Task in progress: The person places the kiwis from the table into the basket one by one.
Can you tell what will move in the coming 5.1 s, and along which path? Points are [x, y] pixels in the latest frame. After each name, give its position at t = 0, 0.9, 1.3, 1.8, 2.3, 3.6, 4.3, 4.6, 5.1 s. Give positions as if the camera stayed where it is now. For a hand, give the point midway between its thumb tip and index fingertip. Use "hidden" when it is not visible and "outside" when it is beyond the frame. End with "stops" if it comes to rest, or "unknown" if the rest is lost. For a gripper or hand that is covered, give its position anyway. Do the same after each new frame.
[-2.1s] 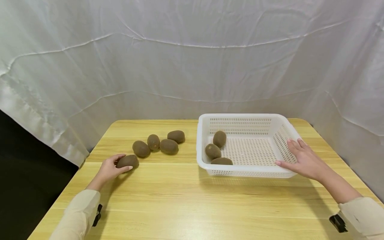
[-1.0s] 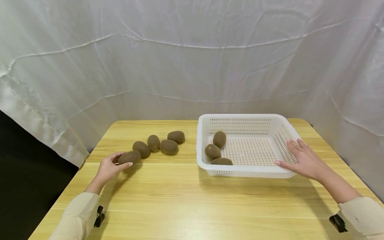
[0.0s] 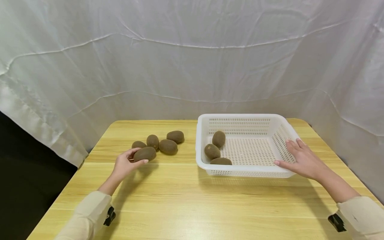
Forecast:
brown kiwi: [145, 155] [164, 154] [171, 154] [184, 153] [186, 146] [230, 151] [239, 159] [257, 162] [257, 162]
left hand: [145, 155] [164, 154] [171, 154] [184, 151] [187, 145] [231, 149] [242, 157] [240, 154] [227, 147]

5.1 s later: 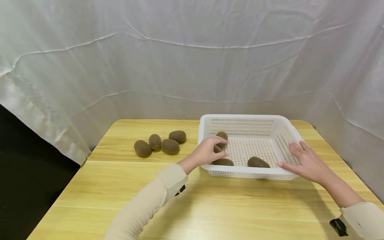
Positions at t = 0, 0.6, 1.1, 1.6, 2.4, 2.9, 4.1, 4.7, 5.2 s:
brown kiwi: [170, 147] [170, 147] [170, 147] [170, 147] [172, 146] [173, 147] [175, 152] [175, 156] [174, 158]
left hand: [230, 148] [217, 147] [204, 148] [192, 149] [178, 144] [177, 144] [176, 151] [176, 156] [175, 159]

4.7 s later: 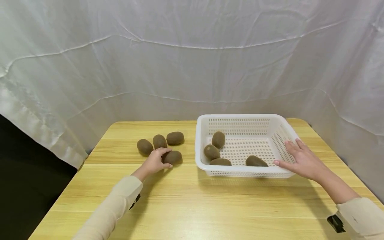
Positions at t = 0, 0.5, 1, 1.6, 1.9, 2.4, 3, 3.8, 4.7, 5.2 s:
brown kiwi: [172, 157] [172, 159] [173, 157] [177, 147] [182, 145] [193, 145] [209, 146] [229, 152] [247, 162] [247, 162]
left hand: [173, 157] [173, 160] [174, 156] [178, 147] [182, 146] [193, 144] [209, 145] [230, 151] [238, 153] [224, 146]

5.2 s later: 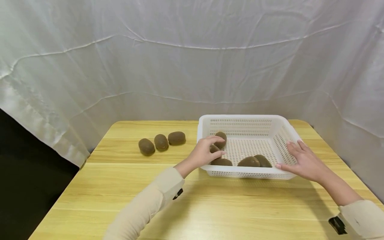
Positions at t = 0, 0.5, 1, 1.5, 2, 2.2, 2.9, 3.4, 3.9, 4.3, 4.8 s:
left hand: [225, 146] [213, 144] [200, 143] [189, 141] [176, 140] [174, 140] [169, 138] [165, 139] [164, 140] [165, 142] [166, 145]

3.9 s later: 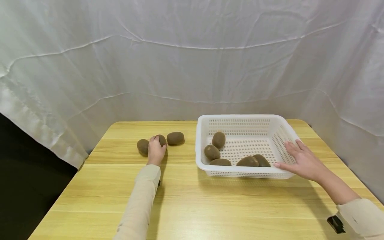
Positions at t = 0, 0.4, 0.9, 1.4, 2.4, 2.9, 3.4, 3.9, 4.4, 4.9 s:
brown kiwi: [160, 142] [161, 143] [163, 145] [162, 146] [164, 153] [167, 156] [170, 152] [174, 148] [185, 147] [197, 143]
left hand: [163, 140] [164, 142] [164, 145] [165, 146] [164, 152] [165, 155] [168, 151] [173, 147] [183, 145] [195, 142]

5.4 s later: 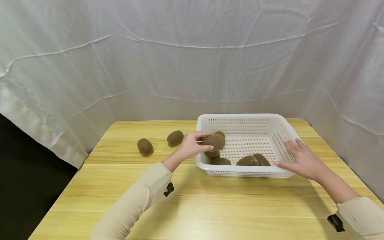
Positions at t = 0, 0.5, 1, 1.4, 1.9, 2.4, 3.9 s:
brown kiwi: [214, 143] [225, 147] [230, 152] [240, 144] stops
left hand: [213, 141] [226, 144] [232, 148] [229, 144] [209, 134] [194, 132] [174, 137]

